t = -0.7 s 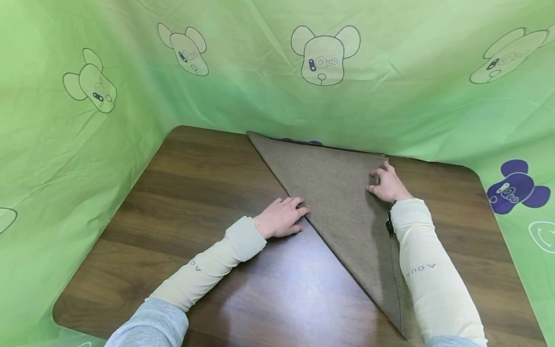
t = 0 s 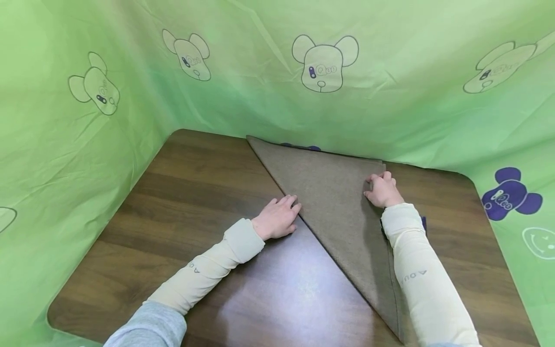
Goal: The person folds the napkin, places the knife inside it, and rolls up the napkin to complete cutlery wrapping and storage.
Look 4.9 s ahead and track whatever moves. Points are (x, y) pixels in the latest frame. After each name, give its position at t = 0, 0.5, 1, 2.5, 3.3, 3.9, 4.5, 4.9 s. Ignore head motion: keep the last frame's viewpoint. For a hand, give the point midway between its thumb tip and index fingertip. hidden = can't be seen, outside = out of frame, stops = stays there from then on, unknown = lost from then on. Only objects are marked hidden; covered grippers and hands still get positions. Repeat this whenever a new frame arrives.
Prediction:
brown cloth napkin: (338, 200) (337, 199) (337, 199) (337, 198) (333, 199) (325, 200) (314, 201) (305, 203)
right hand: (375, 186) (365, 193) (350, 209) (347, 241) (345, 241) (341, 244) (335, 245) (329, 241)

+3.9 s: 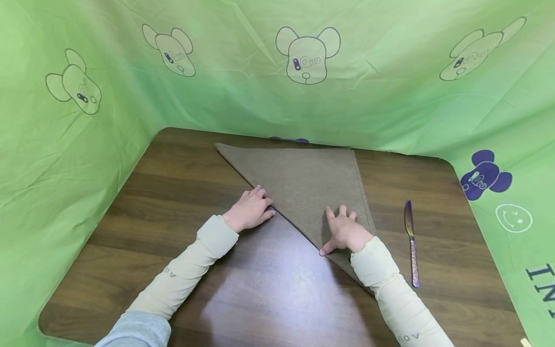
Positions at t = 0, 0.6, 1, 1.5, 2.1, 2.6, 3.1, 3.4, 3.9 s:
brown cloth napkin: (314, 191) (304, 192) (295, 195) (292, 195) (290, 196) (284, 197) (276, 199) stops
left hand: (278, 210) (267, 213) (260, 211) (246, 199) (220, 195) (210, 198) (201, 206) (196, 210) (190, 211)
right hand: (331, 232) (325, 233) (319, 230) (319, 231) (319, 229) (318, 228) (316, 227) (325, 230) (350, 238)

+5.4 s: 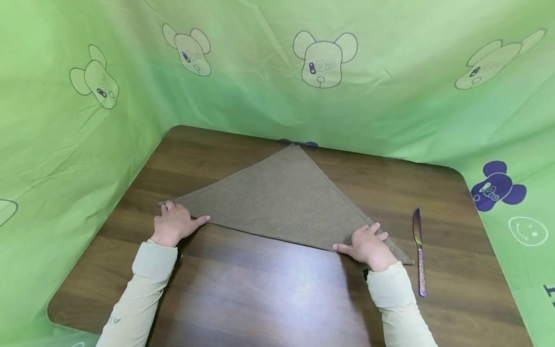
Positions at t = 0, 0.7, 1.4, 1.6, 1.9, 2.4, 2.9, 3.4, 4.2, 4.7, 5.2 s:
iridescent purple table knife: (420, 250) (420, 250) (420, 250) (420, 250) (420, 250) (418, 248) (416, 247) (415, 244) (420, 245) (417, 239) (411, 237)
right hand: (359, 238) (357, 239) (370, 239) (393, 235) (430, 246) (429, 259) (431, 258) (427, 256) (429, 250) (432, 244) (427, 239)

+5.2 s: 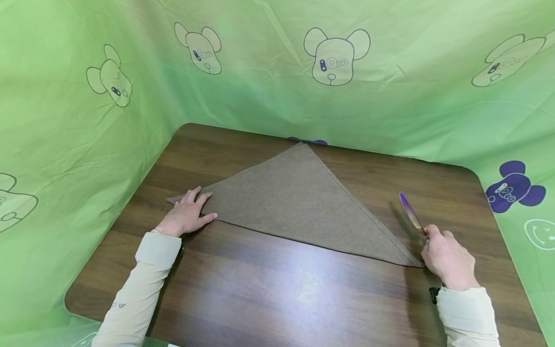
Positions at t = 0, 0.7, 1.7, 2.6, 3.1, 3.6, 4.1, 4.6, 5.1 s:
iridescent purple table knife: (427, 238) (414, 232) (384, 223) (354, 220) (340, 222) (329, 225) (320, 229) (310, 230) (299, 229)
right hand: (438, 240) (425, 236) (395, 229) (366, 228) (352, 228) (340, 228) (329, 230) (318, 229) (307, 231)

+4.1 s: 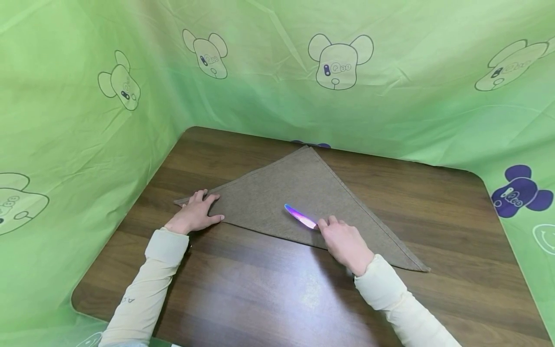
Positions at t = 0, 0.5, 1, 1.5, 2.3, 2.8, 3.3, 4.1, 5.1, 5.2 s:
iridescent purple table knife: (323, 230) (314, 231) (303, 231) (298, 232) (294, 232) stops
right hand: (333, 232) (321, 232) (310, 233) (306, 234) (302, 235) (299, 235) (302, 235) (321, 238) (358, 234) (358, 236)

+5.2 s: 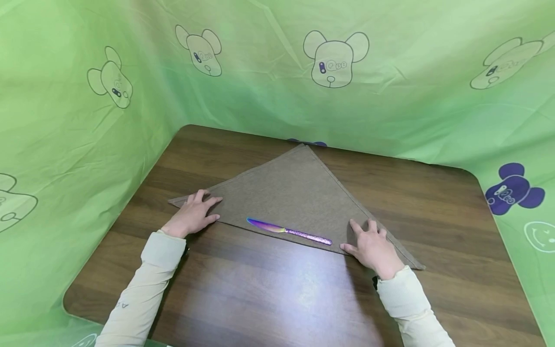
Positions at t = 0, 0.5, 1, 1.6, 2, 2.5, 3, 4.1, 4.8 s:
brown cloth napkin: (291, 201) (293, 202) (303, 201) (307, 201) stops
iridescent purple table knife: (290, 231) (290, 230) (301, 230) stops
right hand: (354, 235) (356, 235) (366, 236) stops

